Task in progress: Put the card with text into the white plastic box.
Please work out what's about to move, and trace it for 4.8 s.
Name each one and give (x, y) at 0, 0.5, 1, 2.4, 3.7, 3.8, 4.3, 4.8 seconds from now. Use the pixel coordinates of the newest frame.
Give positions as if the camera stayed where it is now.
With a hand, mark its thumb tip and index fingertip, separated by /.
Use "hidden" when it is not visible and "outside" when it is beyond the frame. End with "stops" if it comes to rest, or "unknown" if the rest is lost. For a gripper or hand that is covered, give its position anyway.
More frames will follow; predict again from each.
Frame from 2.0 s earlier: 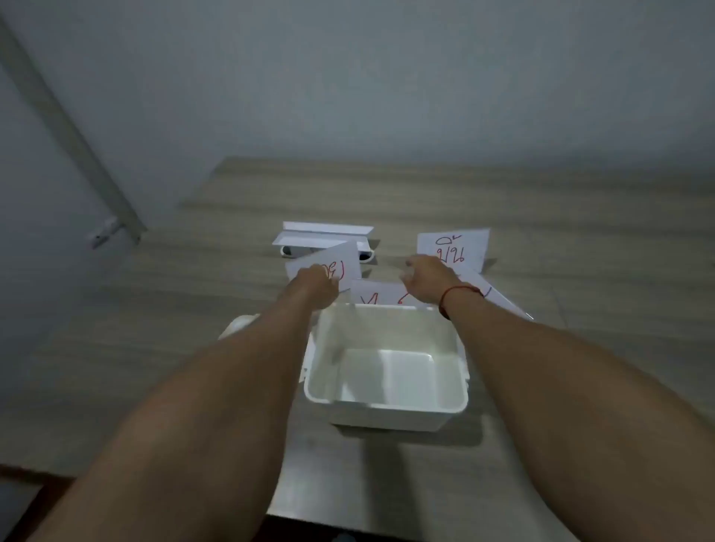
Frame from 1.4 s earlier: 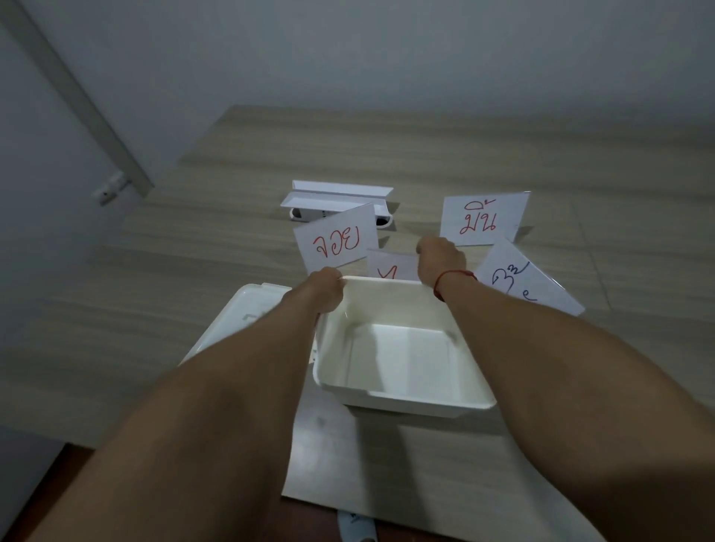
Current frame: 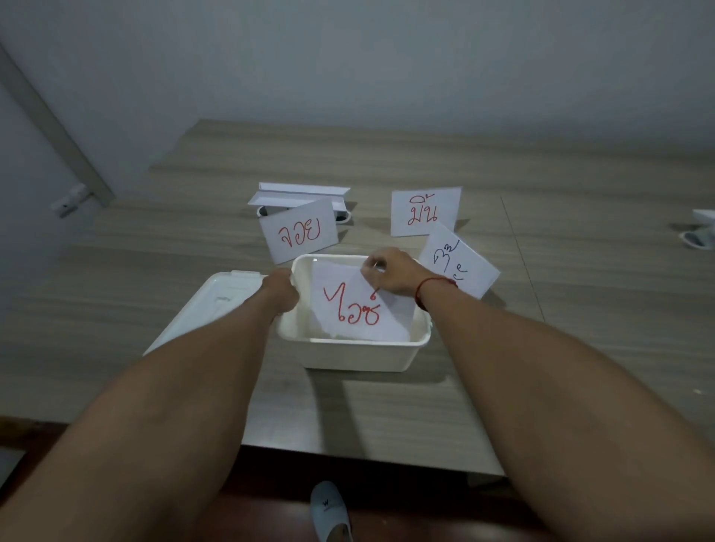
white card with red text ไอซ์: (360, 303) (357, 333) hidden hidden hidden hidden hidden hidden
white card with blue text: (458, 263) (458, 263) (452, 264) (368, 313) (350, 288) (350, 288) (350, 288) hidden
white card with red text จอย: (299, 231) (299, 231) (299, 231) (299, 231) (308, 215) (302, 214) (334, 185) (364, 283)
white plastic box: (355, 324) (360, 310) (367, 305) (369, 304) (352, 264) (354, 265) stops
left hand: (292, 288)/(294, 279) (298, 273)/(293, 273) (306, 267)/(303, 269) (306, 273)/(309, 270) (283, 228)/(280, 218) (283, 222)/(276, 213) (305, 152)/(300, 161) (339, 250)/(329, 269)
right hand: (362, 270)/(361, 276) (384, 263)/(387, 275) (463, 267)/(476, 257) (383, 279)/(393, 295) (372, 223)/(372, 220) (376, 228)/(376, 221) (412, 253)/(415, 223) (418, 253)/(415, 232)

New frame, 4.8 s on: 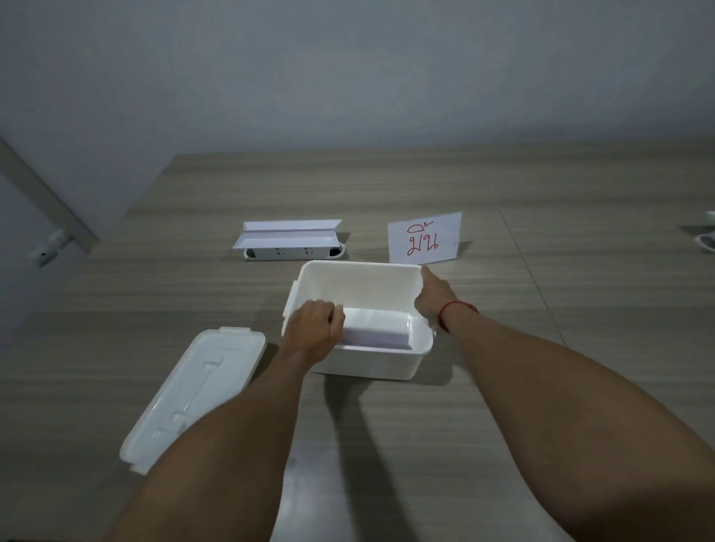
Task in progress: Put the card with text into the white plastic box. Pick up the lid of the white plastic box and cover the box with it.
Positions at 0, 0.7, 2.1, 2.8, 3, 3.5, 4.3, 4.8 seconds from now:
white card with red text มิ้น: (425, 239) (423, 234) (410, 205) (390, 303) (386, 312) (371, 337) stops
white plastic lid with handle: (192, 391) (192, 391) (192, 391) (192, 391) (192, 391) (192, 391) (233, 373) (218, 391)
white plastic box: (361, 318) (365, 312) (382, 306) (383, 313) (382, 313) (382, 313) (356, 336) (366, 333)
left hand: (337, 305)/(328, 327) (306, 272)/(298, 290) (317, 267)/(321, 276) (318, 270)/(321, 273) (316, 271)/(319, 277) (313, 280)/(313, 287) (208, 313)/(204, 335) (142, 426)/(120, 446)
right hand: (425, 298)/(418, 271) (409, 244)/(418, 245) (407, 165)/(402, 143) (371, 275)/(368, 279) (357, 298)/(363, 301) (433, 280)/(433, 269) (316, 266)/(326, 260) (208, 344)/(229, 327)

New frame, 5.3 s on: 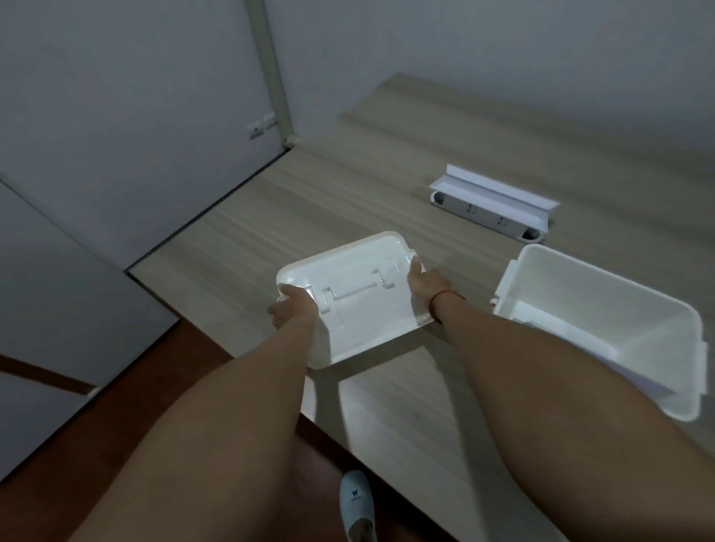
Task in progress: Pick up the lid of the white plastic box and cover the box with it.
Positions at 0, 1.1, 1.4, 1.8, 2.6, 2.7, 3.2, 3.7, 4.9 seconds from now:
white plastic lid with handle: (354, 297) (489, 228) (584, 263) (597, 301) (574, 314) stops
left hand: (283, 286)/(282, 309) (423, 197)/(385, 219) (520, 217)/(490, 233) (541, 250)/(511, 261) (529, 271)/(494, 277) (529, 269)/(495, 277) (527, 272)/(494, 275) (523, 268)/(509, 278) (562, 290)/(504, 265)
right hand: (414, 252)/(423, 275) (603, 216)/(611, 227) outside outside (704, 335)/(697, 342) (702, 333)/(698, 348) (702, 336)/(679, 367) (703, 333)/(698, 363) (653, 326)/outside

